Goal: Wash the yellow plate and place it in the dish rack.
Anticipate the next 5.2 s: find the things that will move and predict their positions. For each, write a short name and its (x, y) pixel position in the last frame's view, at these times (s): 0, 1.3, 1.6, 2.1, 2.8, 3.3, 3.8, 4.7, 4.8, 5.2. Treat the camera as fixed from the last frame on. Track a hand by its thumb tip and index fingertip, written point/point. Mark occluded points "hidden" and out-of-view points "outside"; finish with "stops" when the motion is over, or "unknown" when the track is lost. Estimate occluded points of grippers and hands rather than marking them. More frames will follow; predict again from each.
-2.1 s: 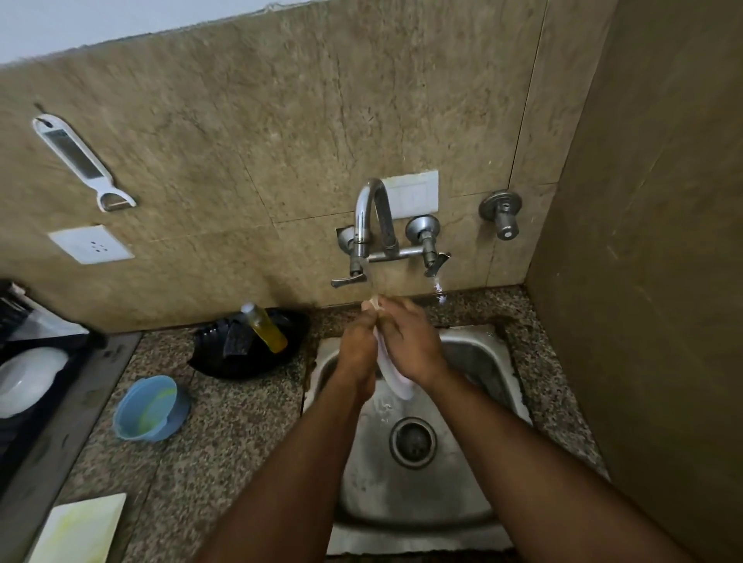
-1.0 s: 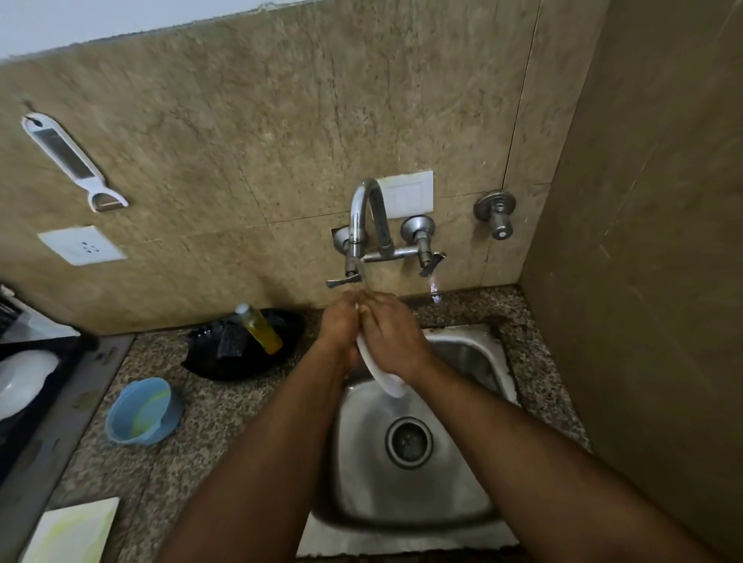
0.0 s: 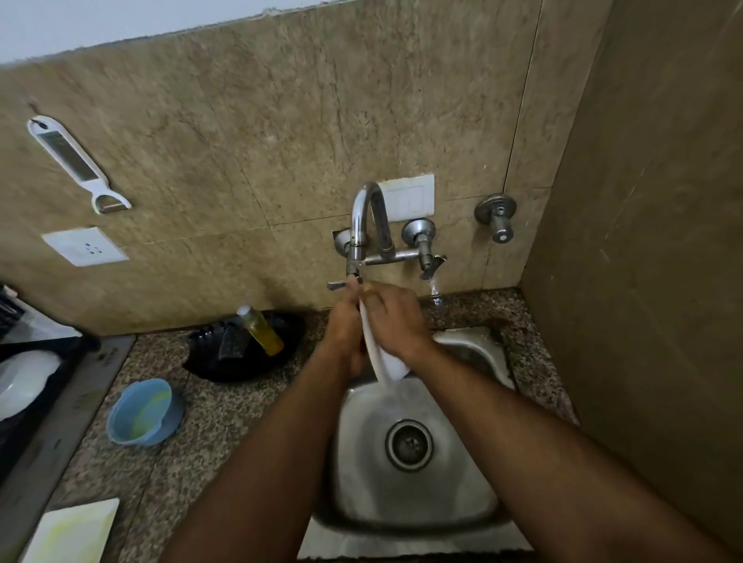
yellow-rimmed cartoon plate: (380, 354) (381, 354) (358, 339) (369, 353) (364, 347) (378, 347) (381, 330) (370, 337) (368, 336) (382, 334)
left hand: (360, 280)/(392, 297) (355, 304)/(370, 314) (324, 319)/(340, 325) (343, 320)/(358, 325) (335, 309)/(352, 316) (347, 313)/(364, 318) (333, 319)/(349, 330) (333, 315)/(343, 310) (330, 313)/(340, 308) (339, 319)/(348, 310)
right hand: (370, 285)/(361, 300) (380, 297)/(373, 305) (381, 324)/(390, 308) (367, 302)/(372, 305) (353, 297)/(366, 297) (378, 295)/(366, 318) (384, 308)/(403, 304) (425, 320)/(421, 302) (429, 296)/(426, 281) (415, 321)/(436, 291)

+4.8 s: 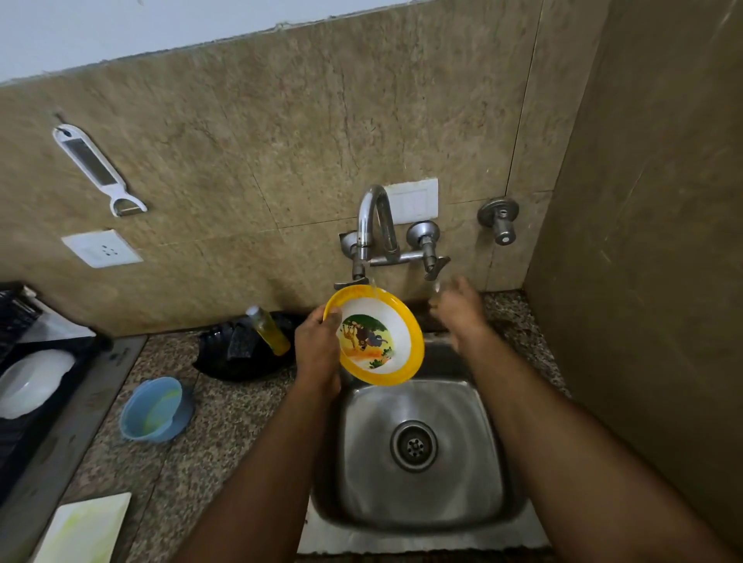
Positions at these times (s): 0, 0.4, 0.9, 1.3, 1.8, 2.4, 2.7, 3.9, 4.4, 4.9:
yellow-rimmed cartoon plate: (374, 334) (387, 334) (408, 343) (391, 321) (374, 302) (375, 298) (371, 301) (354, 349) (215, 351) outside
left hand: (337, 312)/(346, 308) (346, 318)/(354, 310) (375, 361)/(382, 353) (348, 329)/(351, 312) (322, 303)/(327, 282) (317, 304)/(319, 282) (309, 307)/(311, 284) (299, 355)/(305, 336) (154, 364)/(167, 363) outside
right hand: (433, 297)/(430, 282) (420, 320)/(440, 292) (427, 312)/(420, 304) (439, 318)/(423, 303) (427, 305)/(419, 288) (440, 293)/(424, 271) (438, 297)/(422, 272) (415, 345)/(399, 328) (268, 337)/(258, 341) outside

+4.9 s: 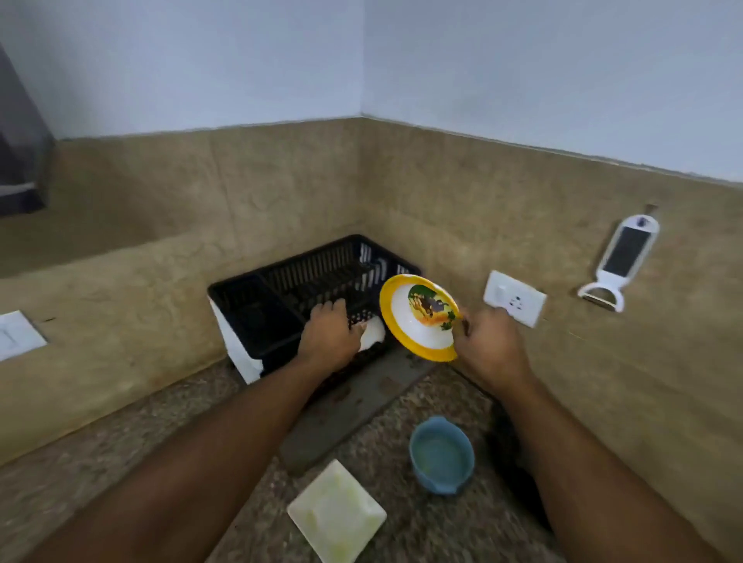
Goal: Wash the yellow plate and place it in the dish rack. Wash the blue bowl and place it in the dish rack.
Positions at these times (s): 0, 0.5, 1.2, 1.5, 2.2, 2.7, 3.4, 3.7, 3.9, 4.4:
yellow-rimmed cartoon plate: (421, 317) (357, 247) (353, 268) (350, 267) (352, 261) stops
blue plastic bowl: (441, 455) (441, 455) (441, 455) (441, 455) (443, 456) (544, 551) outside outside outside outside
left hand: (362, 322)/(340, 304) (340, 307)/(317, 291) (343, 306)/(321, 292) (344, 306)/(325, 295) (437, 454)/(428, 440) (549, 518)/(534, 531) outside outside outside outside
right hand: (461, 326)/(462, 336) (374, 248)/(362, 225) (368, 272)/(356, 251) (375, 280)/(367, 251) (461, 482)/(469, 489) outside outside outside outside outside

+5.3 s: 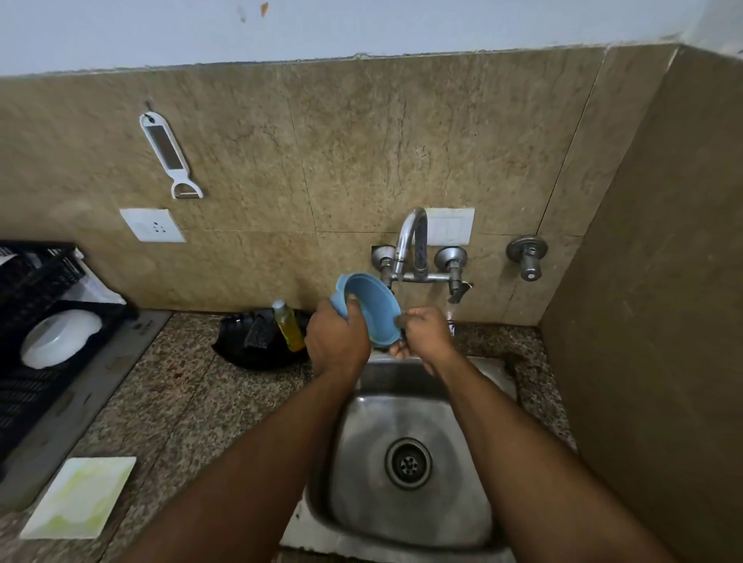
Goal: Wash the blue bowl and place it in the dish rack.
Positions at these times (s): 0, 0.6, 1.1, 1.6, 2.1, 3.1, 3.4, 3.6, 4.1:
blue plastic bowl: (369, 309) (372, 325) (377, 320) (394, 323) (403, 328) (390, 342) (389, 341) (390, 335) (411, 350)
left hand: (350, 291)/(343, 306) (350, 317)/(352, 321) (356, 305)/(360, 310) (372, 311)/(376, 311) (378, 317)/(380, 320) (367, 310)/(383, 312) (377, 303)/(390, 307) (376, 301)/(382, 307) (413, 310)/(403, 321)
right hand: (399, 320)/(392, 331) (389, 297)/(399, 317) (394, 303)/(389, 303) (398, 297)/(407, 303) (396, 295)/(407, 296) (385, 297)/(385, 307) (383, 295)/(383, 302) (389, 303)/(384, 304) (423, 315)/(412, 313)

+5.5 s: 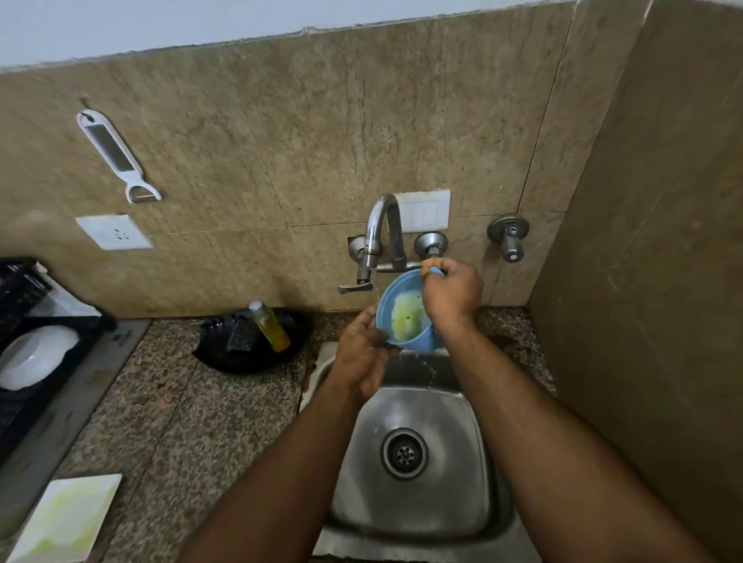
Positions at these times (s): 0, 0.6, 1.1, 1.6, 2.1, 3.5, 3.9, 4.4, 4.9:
blue plastic bowl: (406, 310) (387, 313) (380, 322) (380, 339) (366, 334) (368, 332) (359, 335) (361, 325) (365, 335)
left hand: (391, 335)/(397, 314) (372, 329)/(377, 305) (359, 339)/(354, 303) (363, 344)/(360, 305) (342, 329)/(337, 305) (351, 338)/(341, 312) (360, 353)/(339, 325) (358, 348)/(337, 324) (340, 336)/(331, 321)
right hand: (432, 271)/(424, 262) (404, 289)/(404, 279) (380, 344)/(390, 342) (385, 360)/(384, 343) (379, 376)/(371, 351) (388, 377)/(384, 365) (386, 374)/(379, 366) (381, 367)/(383, 359) (385, 375)/(377, 369)

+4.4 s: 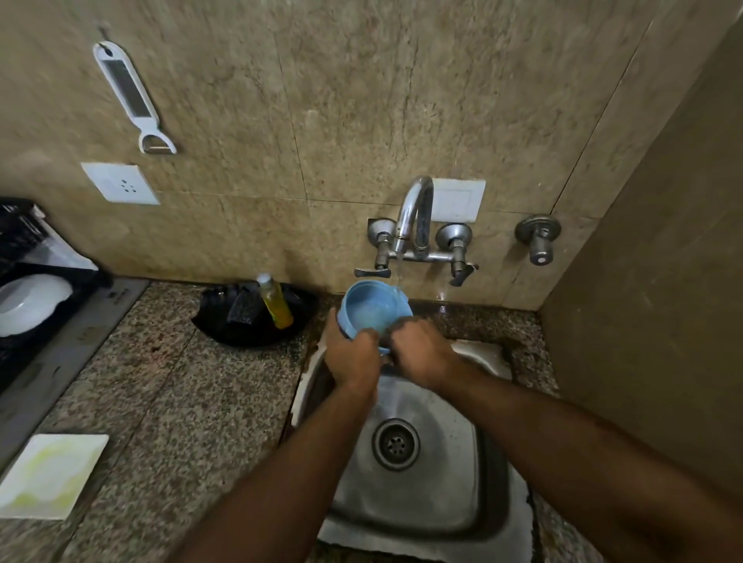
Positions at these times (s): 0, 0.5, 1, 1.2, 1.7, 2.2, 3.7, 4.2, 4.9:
blue plastic bowl: (374, 312) (377, 323) (376, 317) (379, 326) (371, 321) (380, 326) (393, 337) stops
left hand: (371, 335)/(350, 308) (353, 320)/(342, 304) (379, 336)/(364, 310) (359, 338)/(359, 315) (358, 341)/(343, 320) (362, 336)/(368, 323) (377, 350)/(374, 339) (387, 335)/(372, 326) (394, 308)/(388, 328)
right hand: (390, 357)/(392, 349) (393, 366)/(384, 359) (396, 346)/(395, 340) (386, 365)/(396, 357) (386, 359)/(386, 354) (403, 344)/(405, 340) (405, 336)/(402, 307) (405, 331)/(398, 313) (410, 329)/(404, 305)

